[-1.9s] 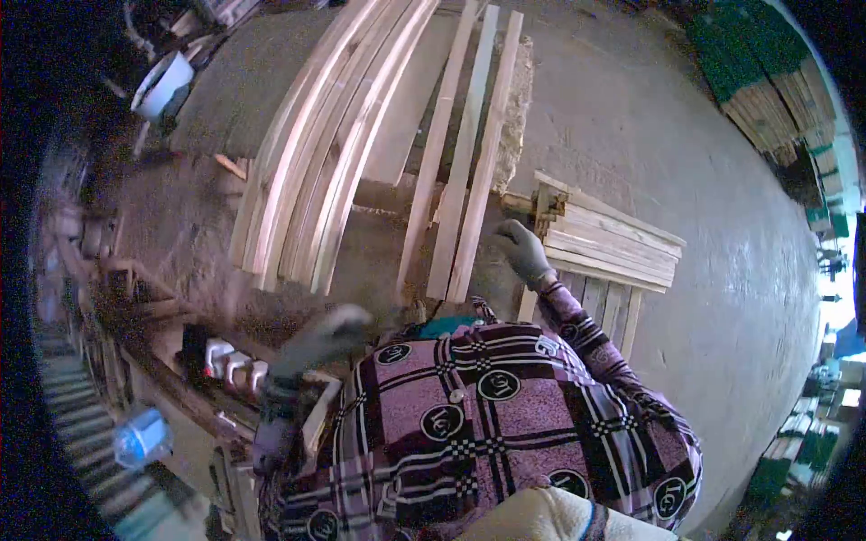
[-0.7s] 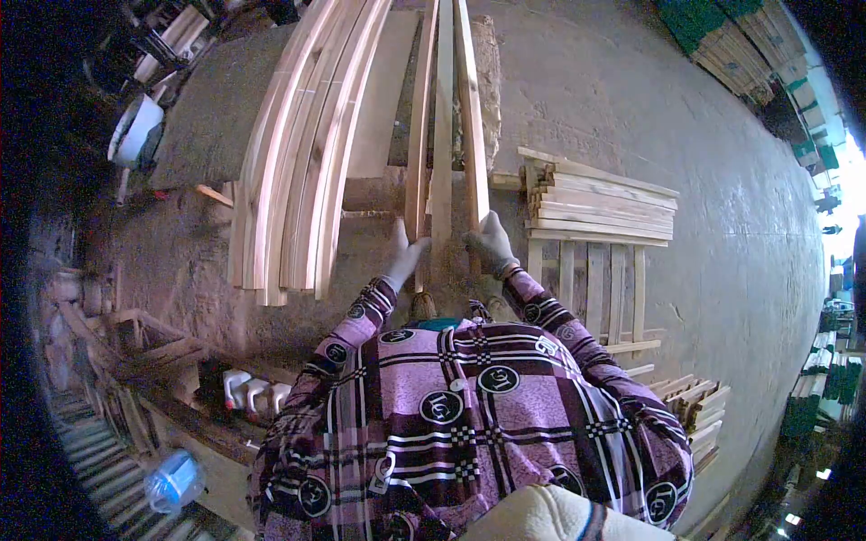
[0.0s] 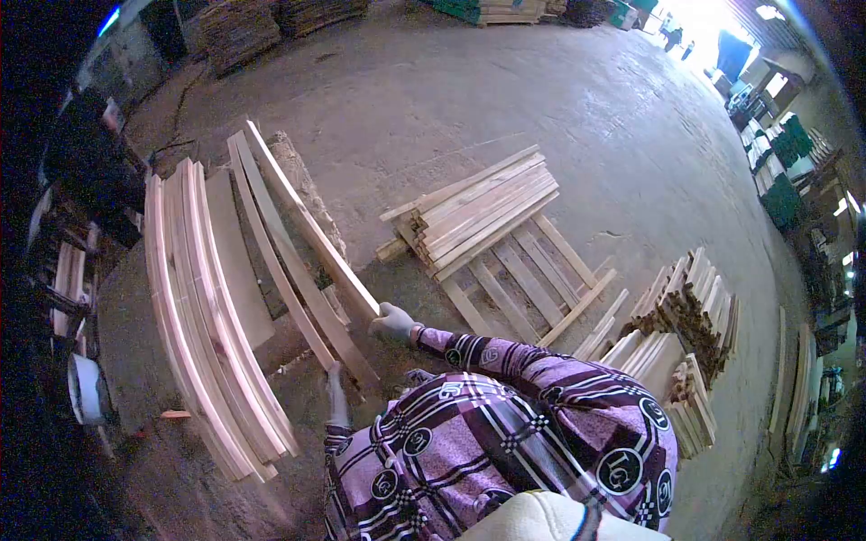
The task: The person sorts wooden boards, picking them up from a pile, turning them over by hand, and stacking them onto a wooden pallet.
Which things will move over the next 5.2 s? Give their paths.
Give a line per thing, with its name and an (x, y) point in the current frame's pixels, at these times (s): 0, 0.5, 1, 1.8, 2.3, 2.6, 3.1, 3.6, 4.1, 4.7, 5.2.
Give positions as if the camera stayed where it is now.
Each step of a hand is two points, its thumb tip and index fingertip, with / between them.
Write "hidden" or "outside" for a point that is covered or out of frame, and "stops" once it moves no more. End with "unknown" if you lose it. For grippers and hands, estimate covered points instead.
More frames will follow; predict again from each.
long pinkish wooden board: (271, 257) (277, 277) (272, 294) (268, 323) (270, 346) (274, 348) (265, 314) (250, 306) (226, 292) (230, 288) (228, 257)
long pale greenish wooden board: (288, 253) (288, 253) (288, 253) (288, 253) (288, 253) (288, 253) (304, 241) (285, 225) (268, 225) stops
long light wooden board: (306, 225) (304, 218) (273, 264) (276, 306) (281, 331) (283, 340) (275, 308) (260, 299) (236, 284) (236, 284) (232, 256)
left hand: (337, 365)/(341, 363) (326, 372)/(333, 365) (329, 368)/(320, 357) (333, 408)/(331, 394) (331, 427)/(327, 417) (340, 428)/(343, 420) (330, 419)/(337, 411) (324, 393)/(281, 392) (287, 372)/(243, 377) (300, 374)/(253, 378) (284, 344)/(251, 351)
right hand: (367, 326)/(376, 316) (354, 316)/(353, 303) (332, 351)/(323, 351) (311, 394)/(308, 378) (291, 370)/(289, 369) (304, 350)/(297, 317) (343, 268)/(340, 238) (302, 259)/(295, 246) (261, 290)/(261, 281) (265, 274)/(267, 272) (237, 305)/(233, 300)

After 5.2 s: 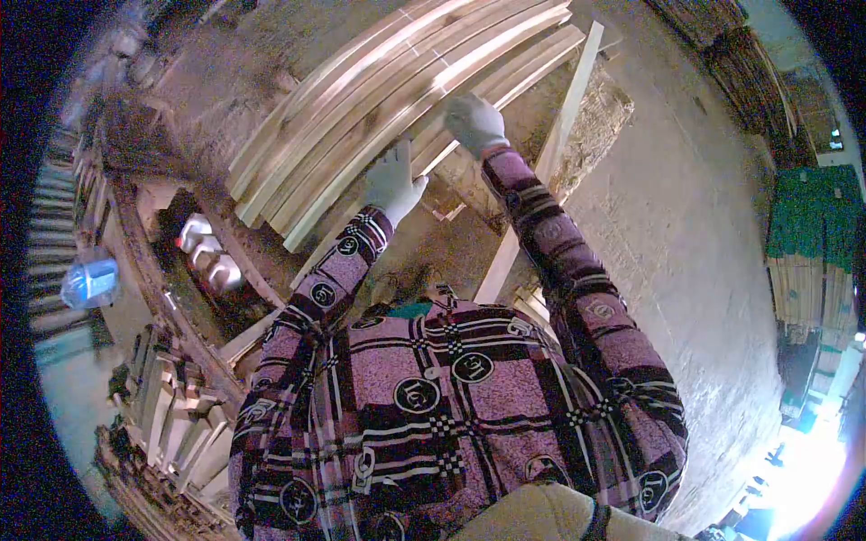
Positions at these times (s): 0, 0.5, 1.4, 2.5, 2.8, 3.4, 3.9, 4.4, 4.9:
long pinkish wooden board: (484, 89) (473, 98) (400, 132) (479, 121) (495, 118) (489, 117) (462, 139) (449, 156) (443, 157)
long pale greenish wooden board: (555, 142) (555, 142) (555, 142) (518, 154) (513, 153) (508, 158) (490, 180) (498, 189) (525, 195)
long light wooden board: (497, 99) (484, 109) (436, 147) (503, 124) (519, 121) (515, 125) (506, 193) stops
left hand: (424, 177)/(407, 143) (426, 176)/(407, 140) (368, 163)/(398, 198) (467, 174)/(464, 128) (482, 162)/(493, 124) (491, 162)/(499, 131) (450, 204)/(457, 168) (407, 227)/(403, 232) (393, 232)/(394, 232)
right hand: (448, 115)/(451, 108) (488, 166)/(488, 158) (433, 189)/(426, 194) (469, 226)/(490, 225) (448, 235)/(457, 242) (446, 242)/(453, 247) (442, 239)/(443, 238) (444, 238)/(465, 246) (494, 241)/(483, 235)

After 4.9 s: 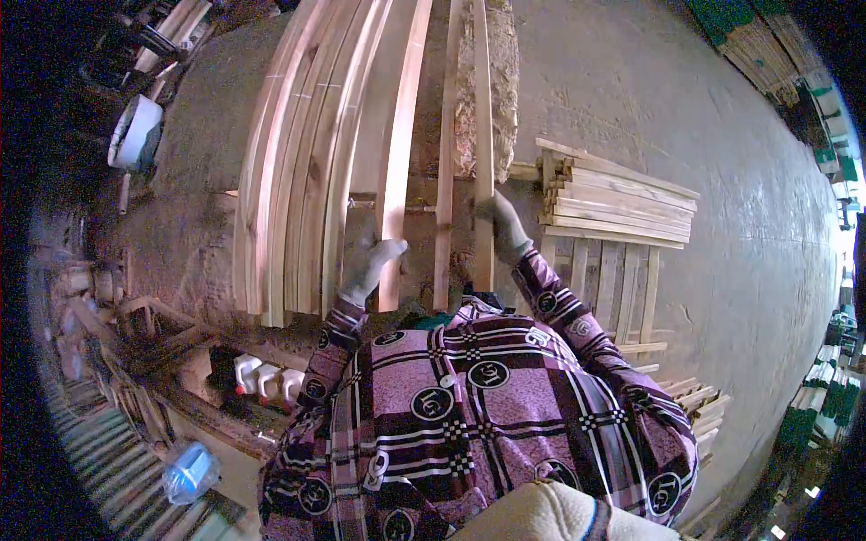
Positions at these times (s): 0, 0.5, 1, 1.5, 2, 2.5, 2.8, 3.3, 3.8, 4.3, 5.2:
long pinkish wooden board: (398, 149) (400, 137) (439, 144) (436, 149) (437, 144) (447, 153) (449, 160) (446, 149) (461, 137) (442, 140) (449, 134)
long pale greenish wooden board: (484, 142) (465, 137) (488, 144) (475, 162) (482, 156) (480, 162) (476, 166) (479, 160) (487, 151) (503, 168) (570, 199)
long light wooden board: (447, 151) (447, 151) (447, 151) (447, 151) (447, 151) (447, 151) (460, 174) (467, 163) (482, 153) (490, 39) (490, 39)
left hand: (395, 246)/(397, 244) (410, 251)/(404, 253) (438, 241)/(434, 233) (440, 235)/(438, 224) (443, 222)/(436, 215) (451, 240)/(453, 229) (450, 241)/(446, 233) (437, 223)/(425, 210) (457, 240)/(453, 225) (427, 234)/(414, 213) (432, 250)/(424, 233)
right hand: (485, 200)/(473, 199) (469, 190)/(459, 184) (485, 205)/(480, 195) (464, 232)/(454, 229) (465, 231)/(456, 230) (463, 254)/(459, 249) (459, 248)/(456, 233) (463, 207)/(458, 202) (451, 205)/(453, 200) (476, 209)/(474, 208) (533, 228)/(533, 229)

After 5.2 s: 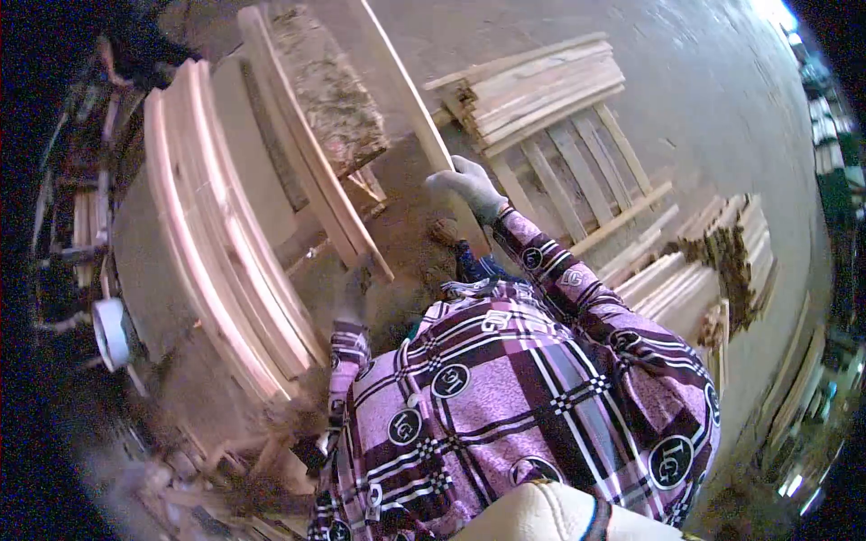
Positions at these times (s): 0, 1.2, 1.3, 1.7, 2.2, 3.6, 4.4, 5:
long pinkish wooden board: (298, 162) (249, 66) stops
long pale greenish wooden board: (426, 133) (582, 189) (598, 183) stops
whitish wooden board: hidden hidden hidden (552, 158) (555, 220) (532, 159) (530, 161) (529, 171)
tan wooden board: hidden hidden hidden (548, 136) (569, 212) (605, 202) (617, 223) (617, 221)
left hand: (370, 262)/(356, 251) (447, 313)/(439, 296) (454, 313)/(446, 299) (479, 338)/(467, 328) (470, 244)/(449, 234) (468, 268)/(457, 249) (468, 254)/(458, 225) (448, 264)/(441, 238)
right hand: (433, 179)/(437, 177) (516, 226)/(529, 233) (505, 217)/(513, 224) (505, 176)/(502, 182) (530, 275)/(522, 275) (563, 234)/(561, 240) (579, 256)/(588, 269) (552, 230)/(565, 248)

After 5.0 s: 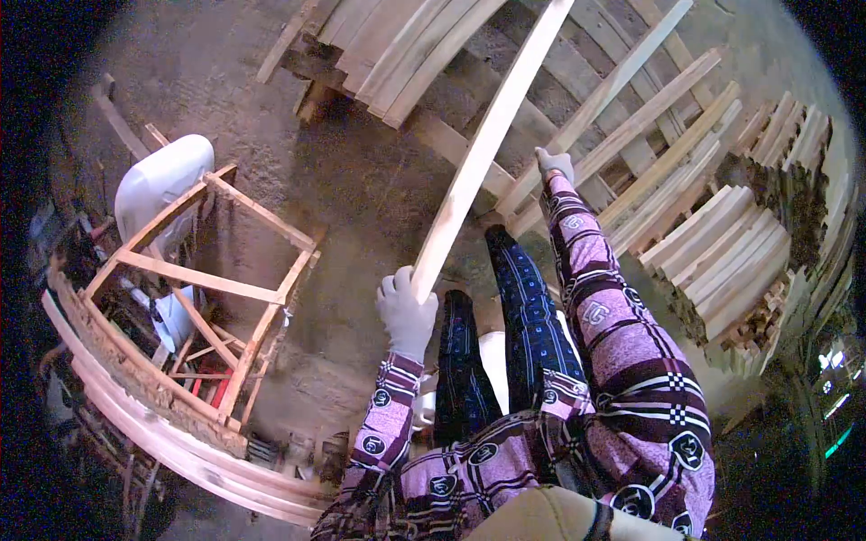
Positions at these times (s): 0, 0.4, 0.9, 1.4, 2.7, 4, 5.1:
whitish wooden board: (484, 142) (496, 141) (552, 219) stops
knotty light wooden board: hidden hidden hidden (492, 70) (385, 224) (192, 274) (233, 275)
pale wooden board: hidden hidden hidden (509, 80) (431, 269) (219, 266) (233, 267)
light brown wooden board: hidden hidden hidden (500, 75) (404, 268) (203, 331) (241, 313)
left hand: (426, 294)/(407, 272) (443, 286)/(426, 262) (459, 279)/(447, 252) (444, 271)/(417, 250) (418, 386)/(377, 374) (336, 353)/(278, 350) (338, 352)/(325, 334)
right hand: (536, 147)/(557, 158) (528, 162)/(553, 170) (435, 85)/(441, 86) (473, 111)/(465, 115) (424, 267)/(413, 260) (194, 239)/(199, 227) (287, 317)/(279, 296)

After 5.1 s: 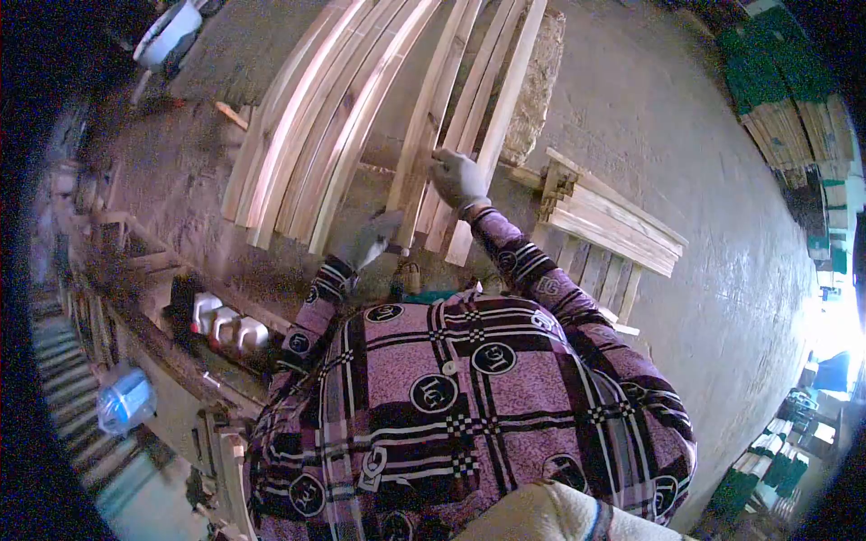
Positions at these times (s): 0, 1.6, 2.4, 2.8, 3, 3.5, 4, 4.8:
knotty light wooden board: (419, 122) (394, 125) stops
pale wooden board: (501, 119) (486, 116) (492, 138) (492, 155) (493, 153) (485, 167) (514, 101) (509, 125)
light brown wooden board: (433, 126) (530, 137) (507, 155) (505, 164) (507, 162) (499, 173) (529, 106) (528, 135)
left hand: (399, 222)/(400, 208) (452, 228)/(445, 210) (462, 236)/(456, 217) (469, 235)/(470, 231) (469, 235)/(469, 229) (462, 243)/(470, 253) (462, 251)/(468, 254) (478, 301)/(442, 263)
right hand: (433, 164)/(437, 156) (503, 188)/(510, 179) (486, 200)/(481, 191) (490, 197)/(482, 187) (491, 197)/(482, 189) (492, 185)/(482, 185) (489, 201)/(481, 194) (469, 208)/(457, 207)

